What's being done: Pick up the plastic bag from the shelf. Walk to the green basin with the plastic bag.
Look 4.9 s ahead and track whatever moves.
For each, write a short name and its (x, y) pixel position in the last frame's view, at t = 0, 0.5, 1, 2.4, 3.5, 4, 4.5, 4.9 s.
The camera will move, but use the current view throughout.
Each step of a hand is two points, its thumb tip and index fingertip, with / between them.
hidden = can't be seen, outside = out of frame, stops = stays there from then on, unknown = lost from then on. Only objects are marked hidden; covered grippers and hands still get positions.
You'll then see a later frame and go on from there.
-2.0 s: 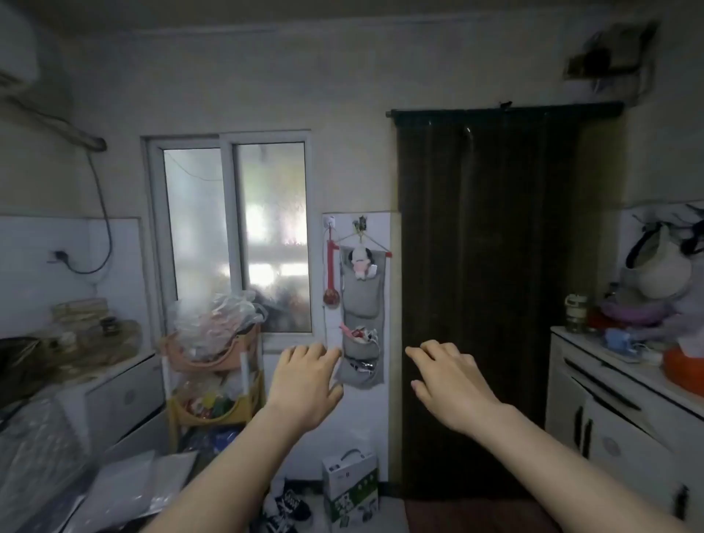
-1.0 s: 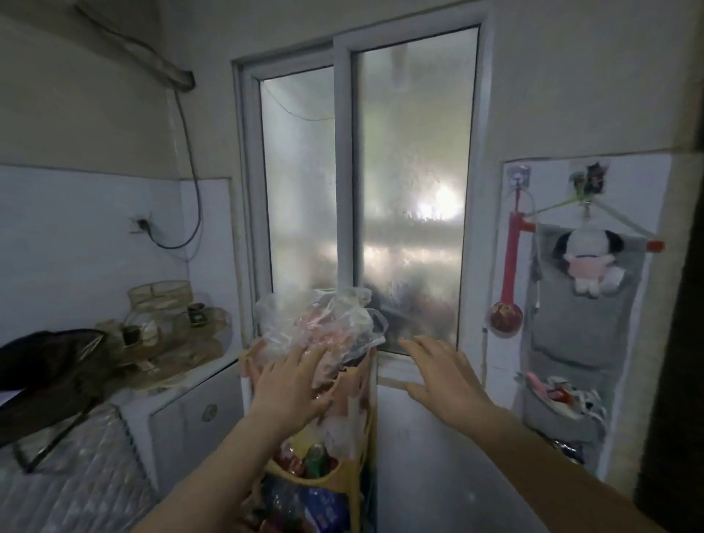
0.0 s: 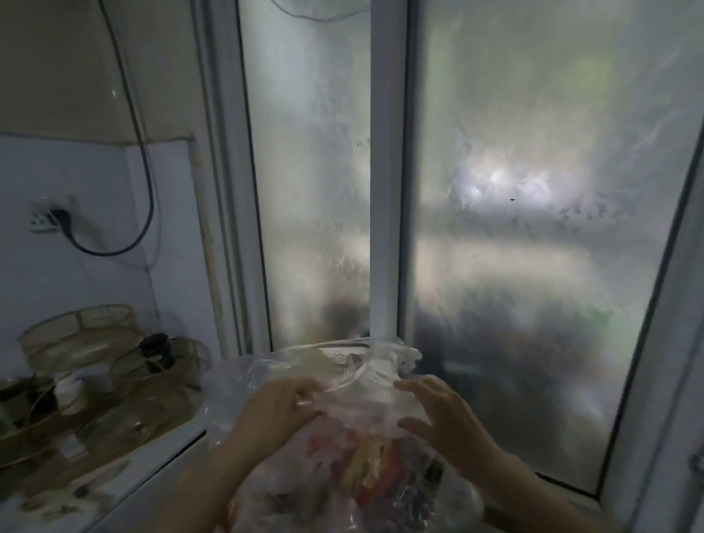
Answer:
clear plastic bag with red print: (347, 434) (323, 468) hidden hidden hidden hidden hidden hidden
left hand: (333, 401)/(331, 393) (295, 444)/(264, 440) unknown
right hand: (395, 421)/(393, 380) (392, 375)/(379, 368) unknown

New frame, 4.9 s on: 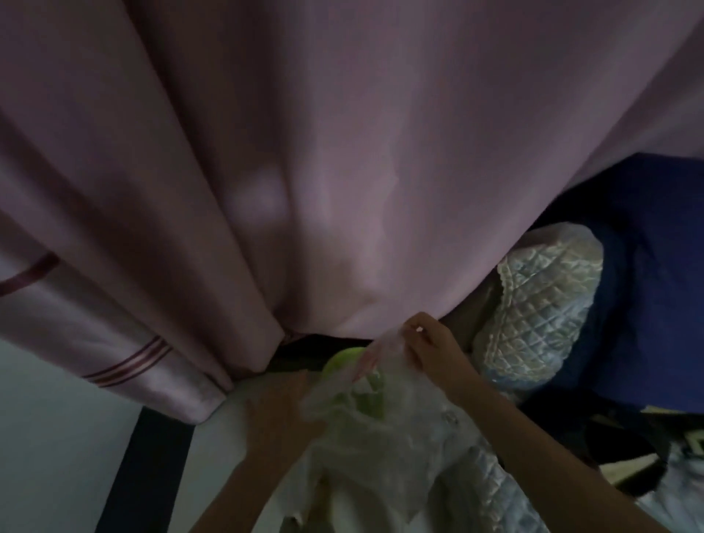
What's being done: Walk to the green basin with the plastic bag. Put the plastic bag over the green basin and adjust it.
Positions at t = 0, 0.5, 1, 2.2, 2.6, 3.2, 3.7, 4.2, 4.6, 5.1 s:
clear plastic bag with red print: (374, 429) (358, 370) (351, 375) (354, 386) (354, 384) (358, 382) (359, 371) (359, 381) stops
left hand: (332, 412)/(305, 362) (336, 339)/(328, 346) (337, 364)/(328, 367) (326, 408)/(332, 388) (333, 383)/(328, 360) (335, 387)/(333, 353) (344, 355)/(340, 343) (331, 360)/(323, 358) (327, 393)/(319, 398) (328, 405)/(331, 403)
right hand: (405, 330)/(405, 343) (390, 360)/(401, 349) (361, 378)/(373, 354) (377, 421)/(374, 399) (377, 376)/(381, 369) (393, 376)/(394, 370) (398, 357)/(394, 354) (406, 379)/(410, 378) (380, 419)/(375, 406) (381, 442)/(375, 433)

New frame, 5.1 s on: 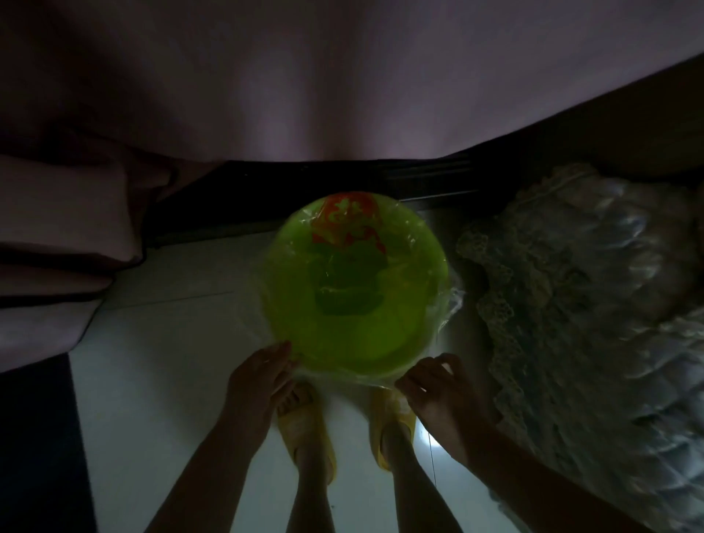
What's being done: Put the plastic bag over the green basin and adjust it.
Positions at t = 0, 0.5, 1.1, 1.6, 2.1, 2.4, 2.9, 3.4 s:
left hand: (288, 350)/(295, 344) (282, 352)/(293, 354) (342, 308)/(265, 270) unknown
right hand: (418, 403)/(405, 393) (409, 419)/(392, 389) (446, 299)/(444, 306) (472, 291)/(468, 288) (469, 291)/(481, 280) (409, 369)/(456, 289) (434, 351)/(464, 255) (376, 302)/(371, 253)

